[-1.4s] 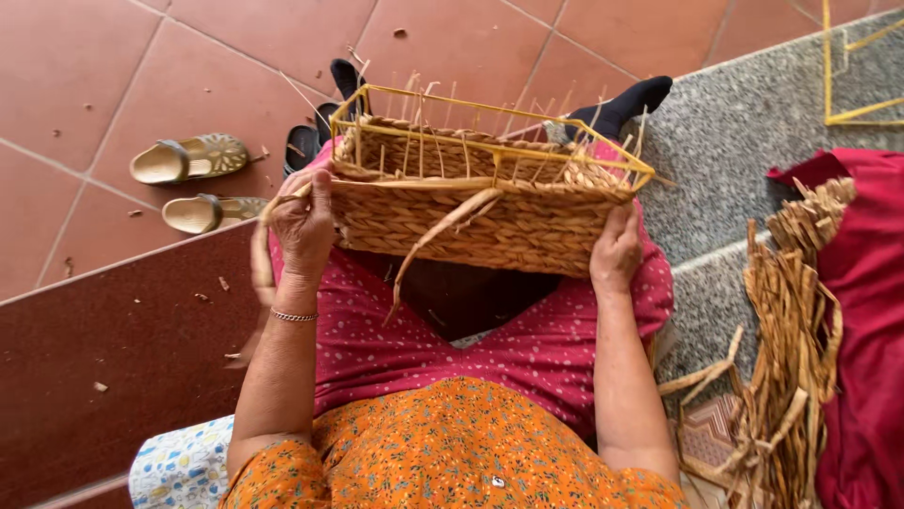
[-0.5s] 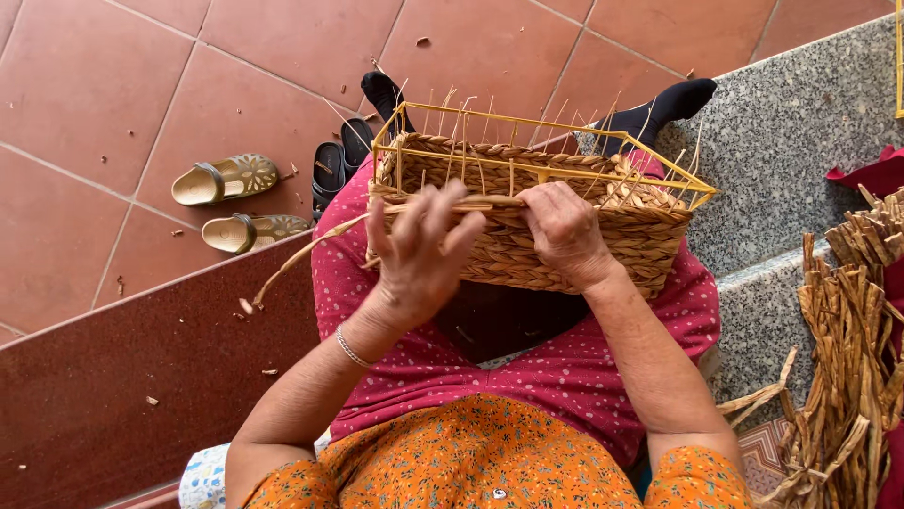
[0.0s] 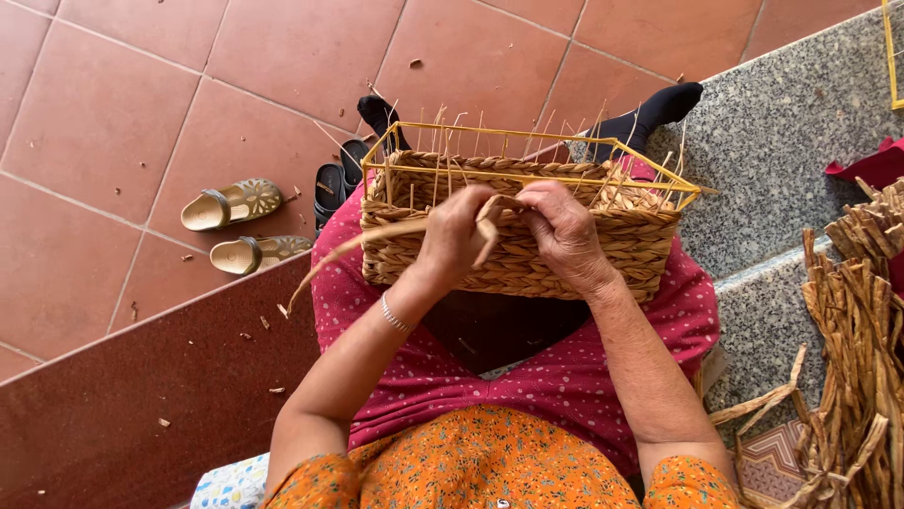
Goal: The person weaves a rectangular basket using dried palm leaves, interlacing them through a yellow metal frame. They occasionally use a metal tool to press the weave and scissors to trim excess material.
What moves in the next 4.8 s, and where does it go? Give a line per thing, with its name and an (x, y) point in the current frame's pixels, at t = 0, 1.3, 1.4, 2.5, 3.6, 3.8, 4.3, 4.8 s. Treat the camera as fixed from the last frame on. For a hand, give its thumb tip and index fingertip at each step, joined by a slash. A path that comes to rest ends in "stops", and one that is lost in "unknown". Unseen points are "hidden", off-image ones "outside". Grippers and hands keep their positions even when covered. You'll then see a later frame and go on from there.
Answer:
woven basket with yellow metal frame: (523, 219) (545, 219) (545, 221) (536, 219) (532, 217) (532, 218) (542, 215) (505, 224)
long dried palm strand: (360, 240) (427, 236) (316, 252) (455, 267) (452, 142) (471, 223) (431, 292) (412, 292)
left hand: (499, 209)/(492, 201) (410, 229)/(409, 232) (399, 205)/(408, 199) (416, 209)/(412, 200) (462, 202)/(462, 150) (460, 199)/(454, 188) (427, 214)/(411, 200) (396, 216)/(373, 212)
right hand: (522, 208)/(518, 196) (507, 220)/(497, 197) (503, 221)/(496, 202) (484, 213)/(487, 209) (478, 204)/(474, 197) (480, 200)/(478, 194) (467, 213)/(468, 203) (599, 244)/(622, 230)

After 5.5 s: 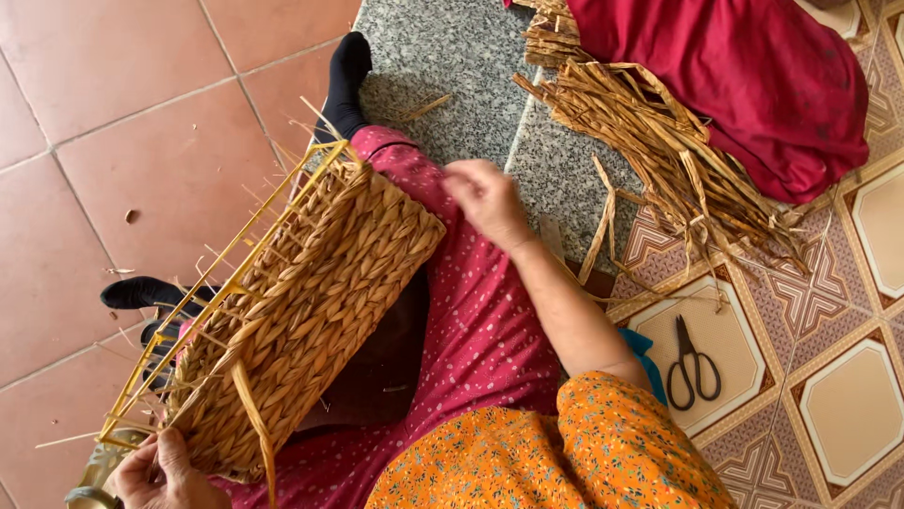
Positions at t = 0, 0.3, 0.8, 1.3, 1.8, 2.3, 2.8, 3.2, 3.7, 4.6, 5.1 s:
woven basket with yellow metal frame: (290, 311) (284, 310) (282, 277) (282, 277) (282, 277) (282, 277) (281, 270) (297, 256) (307, 249) (294, 255) (293, 255)
long dried palm strand: (257, 421) (257, 421) (257, 421) (257, 421) (257, 421) (257, 421) (257, 421) (257, 421) (230, 454) (219, 461) (124, 475)
thick dried palm strand: (553, 258) (553, 258) (577, 217) (521, 301) (395, 313) outside (135, 426) (146, 407) (178, 388) (134, 418) (145, 407)
bent dried palm strand: (609, 205) (604, 206) (665, 150) (639, 310) (706, 193) hidden hidden hidden hidden hidden hidden
left hand: (169, 437)/(165, 449) (163, 440)/(159, 451) (252, 393)/(243, 391) (461, 228)/(481, 221) (289, 312)/(297, 296) outside (194, 361)/(171, 354) (226, 325)/(214, 332) (266, 401)/(260, 399) (191, 316)/(173, 324) (196, 382)/(152, 381)
right hand: (453, 184)/(450, 172) (600, 204)/(616, 203) (622, 190)/(626, 192) (623, 370)/(620, 365) (700, 243)/(704, 245) (292, 292)/(276, 286) (214, 340)/(196, 343) (225, 326)/(213, 331) (213, 303)/(199, 312) (210, 319)/(192, 321) (207, 335)/(194, 336)

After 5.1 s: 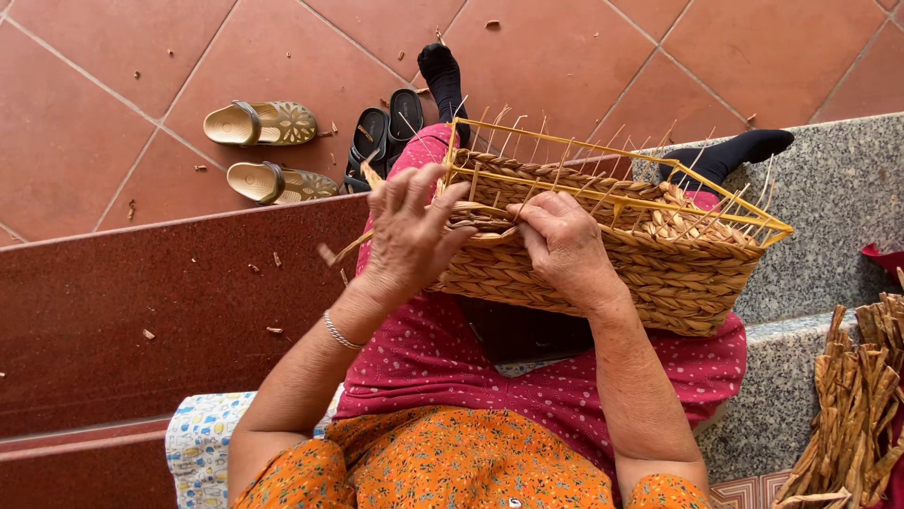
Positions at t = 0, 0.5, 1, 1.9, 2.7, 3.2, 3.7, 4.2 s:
long dried palm strand: (374, 235) (386, 256) (382, 223) (405, 220) (431, 232) (420, 213) (373, 224) (455, 141)
thick dried palm strand: (424, 205) (449, 247) (348, 274) (424, 197) (449, 212) (446, 214) (414, 221) (383, 228)
left hand: (467, 233)/(458, 201) (435, 217)/(420, 216) (431, 253)/(435, 247) (493, 245)/(493, 242) (432, 214)/(419, 199) (413, 202)/(401, 196) (480, 196)/(469, 202) (476, 241)/(479, 221)
right hand: (519, 221)/(512, 211) (516, 202)/(527, 195) (516, 232)/(505, 207) (500, 210)/(495, 202) (499, 199)/(509, 178) (490, 229)/(483, 207) (497, 217)/(492, 202) (487, 198)/(492, 193)

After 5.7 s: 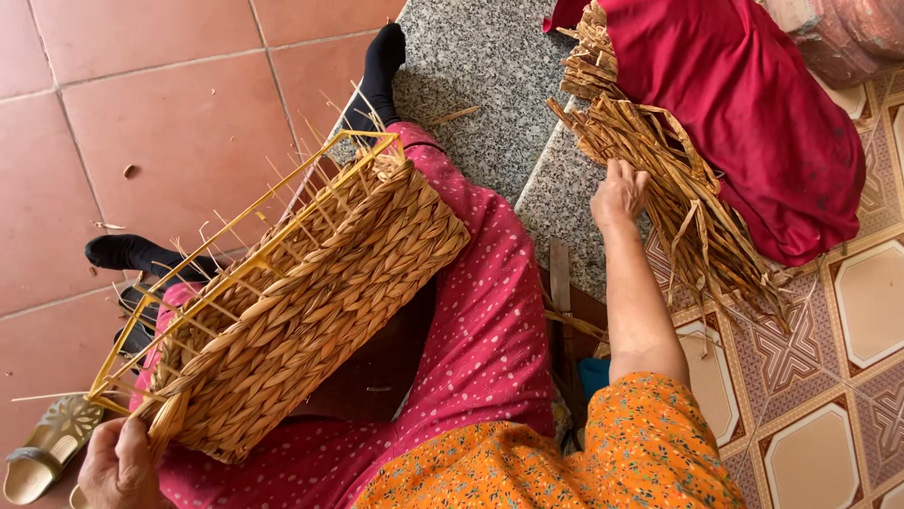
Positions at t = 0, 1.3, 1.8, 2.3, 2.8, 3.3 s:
woven basket with yellow metal frame: (294, 300) (252, 333) (215, 359) (233, 335) (197, 375) (256, 321)
long dried palm strand: hidden (97, 465) (67, 501) (104, 436) hidden hidden
thick dried palm strand: (169, 413) (140, 462) (98, 502) (164, 427) outside (70, 357)
thin dried palm strand: (643, 184) hidden (87, 455) (109, 490) hidden hidden
left hand: (132, 420)/(145, 428) outside (173, 401)/(155, 405) (176, 433)/(139, 429) (66, 495)/(33, 498) (182, 356)/(177, 332)
right hand: (601, 185)/(607, 165) (168, 384)/(147, 365) (190, 412)/(170, 420) (168, 355)/(154, 341) (154, 427)/(116, 423) (159, 392)/(132, 379)

